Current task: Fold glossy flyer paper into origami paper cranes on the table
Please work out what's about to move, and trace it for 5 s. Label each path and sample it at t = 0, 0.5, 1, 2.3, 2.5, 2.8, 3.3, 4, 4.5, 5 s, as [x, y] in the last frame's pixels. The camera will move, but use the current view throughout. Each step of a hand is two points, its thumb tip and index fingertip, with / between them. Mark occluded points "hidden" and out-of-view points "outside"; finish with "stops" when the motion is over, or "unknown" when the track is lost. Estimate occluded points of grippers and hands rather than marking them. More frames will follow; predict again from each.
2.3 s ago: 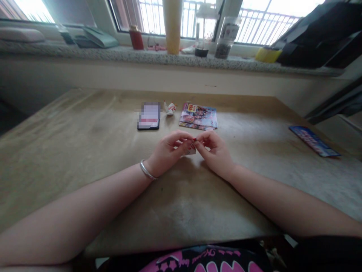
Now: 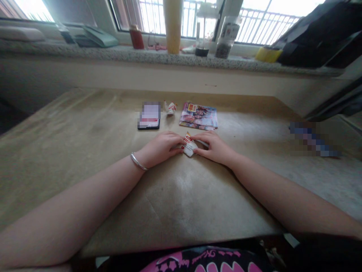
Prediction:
left hand: [184, 150]/[188, 145] [183, 149]/[186, 144] [182, 150]/[187, 138] [186, 152]/[189, 144] [187, 153]/[188, 142] [184, 145]/[188, 136] [185, 146]/[188, 138] [185, 148]/[189, 147] [184, 148]/[186, 151] [176, 152]/[190, 155]
right hand: [193, 150]/[188, 140] [193, 152]/[185, 139] [193, 151]/[185, 139] [192, 149]/[185, 138] [193, 148]/[185, 139] [195, 150]/[184, 147] [197, 152]/[184, 153] [199, 153]/[191, 156] [196, 152]/[190, 154] [196, 152]/[188, 156]

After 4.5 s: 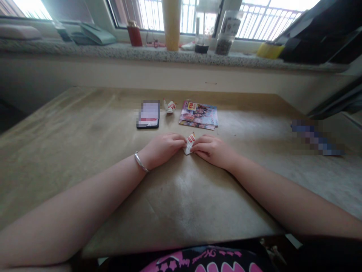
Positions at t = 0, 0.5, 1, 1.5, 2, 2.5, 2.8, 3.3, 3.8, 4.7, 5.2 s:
left hand: [184, 147]/[186, 150] [175, 151]/[190, 154] [180, 156]/[192, 154] [182, 156]/[193, 154] [181, 157]/[193, 153] [180, 156]/[192, 147] [181, 155]/[190, 150] [182, 156]/[190, 146] [178, 157]/[188, 151] [176, 154]/[186, 153] [179, 149]/[183, 148]
right hand: [195, 151]/[190, 153] [196, 152]/[188, 156] [196, 149]/[192, 150] [195, 147]/[192, 142] [195, 146]/[189, 137] [195, 146]/[187, 134] [195, 145]/[187, 134] [193, 145]/[185, 132] [194, 145]/[186, 134] [197, 152]/[192, 153] [190, 152]/[189, 148]

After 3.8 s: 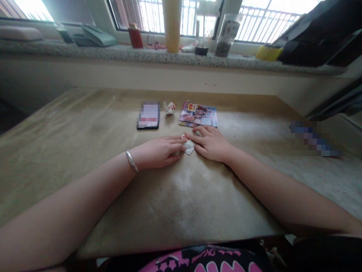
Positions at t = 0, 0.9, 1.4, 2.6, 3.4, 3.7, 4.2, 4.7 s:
left hand: [178, 157]/[188, 151] [176, 154]/[186, 153] [179, 149]/[183, 148] [182, 150]/[180, 150] [179, 145]/[177, 145] [177, 145]/[179, 142] [179, 146]/[179, 148] [175, 146]/[174, 148]
right hand: [194, 146]/[185, 135] [196, 153]/[192, 153] [189, 152]/[189, 149] [191, 149]/[187, 149] [192, 147]/[190, 142] [192, 148]/[188, 144] [193, 149]/[191, 149] [196, 149]/[195, 150]

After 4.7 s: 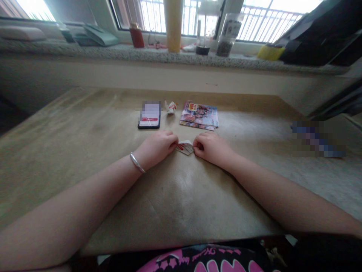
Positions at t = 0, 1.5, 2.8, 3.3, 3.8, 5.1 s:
left hand: [176, 145]/[175, 147] [179, 150]/[182, 150] [180, 145]/[178, 143] [177, 147]/[178, 149] [173, 148]/[177, 151] [170, 152]/[174, 155]
right hand: [197, 148]/[196, 150] [199, 145]/[199, 148] [191, 147]/[194, 146] [192, 149]/[192, 150] [195, 152]/[192, 152] [205, 152]/[202, 155]

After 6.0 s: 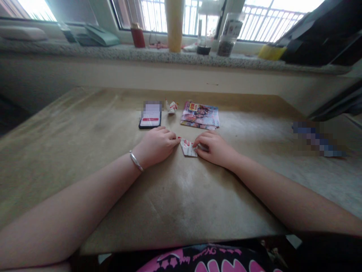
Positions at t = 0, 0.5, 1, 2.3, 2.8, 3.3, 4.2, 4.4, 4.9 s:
left hand: [175, 145]/[180, 143] [181, 150]/[187, 142] [184, 155]/[187, 145] [183, 152]/[186, 143] [180, 147]/[186, 138] [184, 149]/[187, 145] [185, 145]/[183, 145] [185, 146]/[183, 145] [187, 145]/[185, 143]
right hand: [197, 150]/[194, 149] [193, 152]/[187, 145] [191, 150]/[184, 140] [192, 150]/[188, 140] [195, 156]/[186, 147] [194, 144]/[194, 146] stops

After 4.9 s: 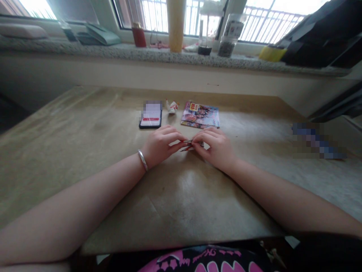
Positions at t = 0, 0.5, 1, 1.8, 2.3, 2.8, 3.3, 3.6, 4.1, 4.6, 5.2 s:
left hand: [187, 145]/[186, 143] [187, 143]/[184, 144] [188, 143]/[186, 143] [187, 141]/[185, 141] [183, 133]/[189, 138] [192, 141]/[189, 142] [191, 140]/[189, 140] [193, 140]/[189, 140] [192, 140]/[189, 140] [192, 141]/[190, 140] [191, 144]/[189, 145]

